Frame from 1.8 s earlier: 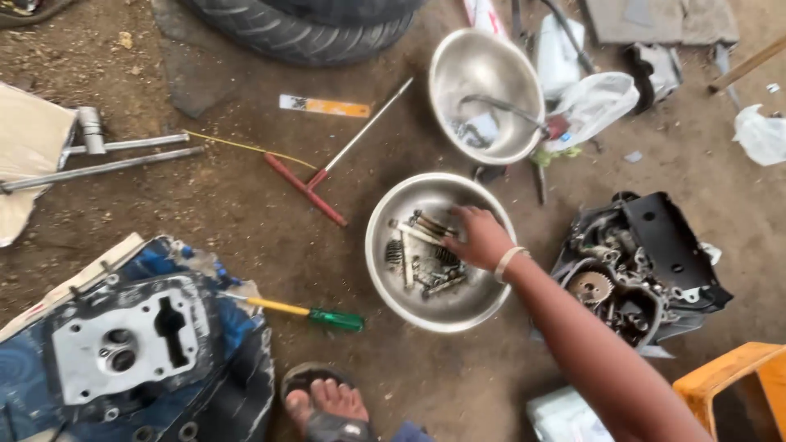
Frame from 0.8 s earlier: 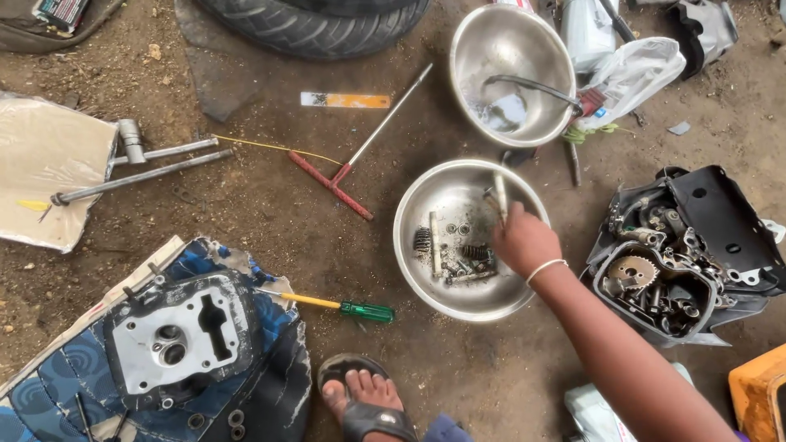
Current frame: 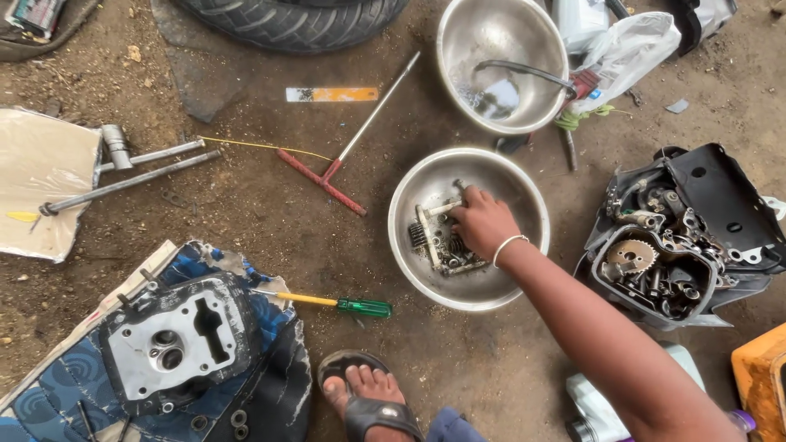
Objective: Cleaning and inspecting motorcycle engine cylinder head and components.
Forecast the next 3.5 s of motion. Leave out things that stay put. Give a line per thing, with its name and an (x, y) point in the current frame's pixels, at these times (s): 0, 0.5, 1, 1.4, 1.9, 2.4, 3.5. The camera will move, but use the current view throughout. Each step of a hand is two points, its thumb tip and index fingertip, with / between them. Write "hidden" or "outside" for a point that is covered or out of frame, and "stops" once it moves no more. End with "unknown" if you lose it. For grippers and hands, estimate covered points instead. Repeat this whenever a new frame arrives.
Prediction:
dark coil valve spring: (457, 244) (457, 244) (457, 244) (458, 246) (448, 230) (448, 230) hidden
left hand: (381, 416)/(365, 373) (412, 314)/(410, 294) (433, 333)/(438, 292) (429, 367)/(423, 326) (416, 406)/(413, 382) (434, 378)/(435, 358) unknown
right hand: (455, 231)/(453, 216) (510, 246)/(508, 234) (482, 243)/(474, 229) (465, 264)/(468, 244) (486, 262)/(468, 226) (486, 266)/(485, 245) (447, 260)/(456, 261)

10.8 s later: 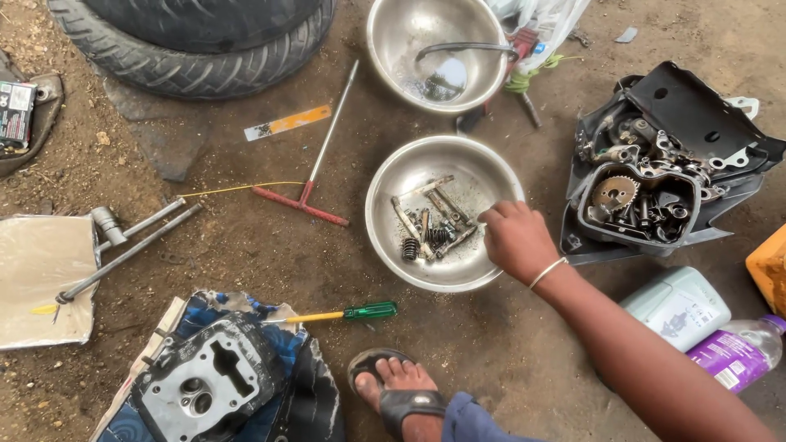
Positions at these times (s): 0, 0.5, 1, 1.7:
right hand: (489, 229)/(480, 221) (411, 333)/(419, 291) (428, 304)/(426, 277) (427, 294)/(431, 276)

